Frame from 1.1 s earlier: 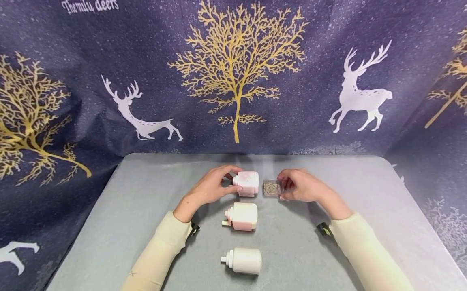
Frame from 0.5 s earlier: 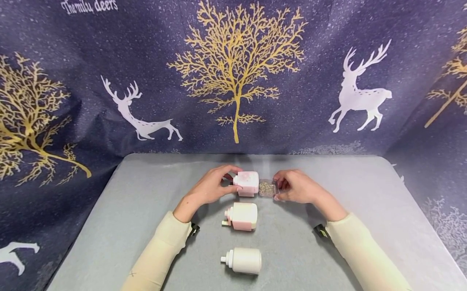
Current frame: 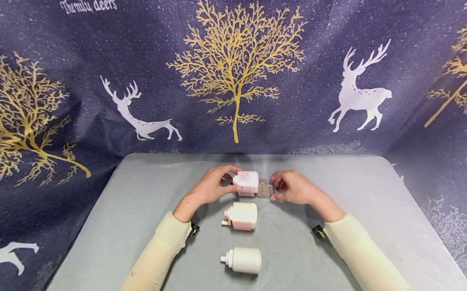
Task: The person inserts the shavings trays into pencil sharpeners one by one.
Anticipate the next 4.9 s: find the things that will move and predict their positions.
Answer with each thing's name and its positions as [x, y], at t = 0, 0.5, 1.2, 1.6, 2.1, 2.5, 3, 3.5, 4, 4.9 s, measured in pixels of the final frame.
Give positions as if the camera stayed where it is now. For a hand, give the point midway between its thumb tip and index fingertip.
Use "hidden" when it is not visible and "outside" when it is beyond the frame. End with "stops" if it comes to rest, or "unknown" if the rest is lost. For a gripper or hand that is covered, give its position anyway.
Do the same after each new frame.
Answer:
right hand: [272, 192] [269, 192] [267, 193] [266, 194] [263, 194] [261, 194] [261, 194] [260, 194] [258, 194] [256, 193]

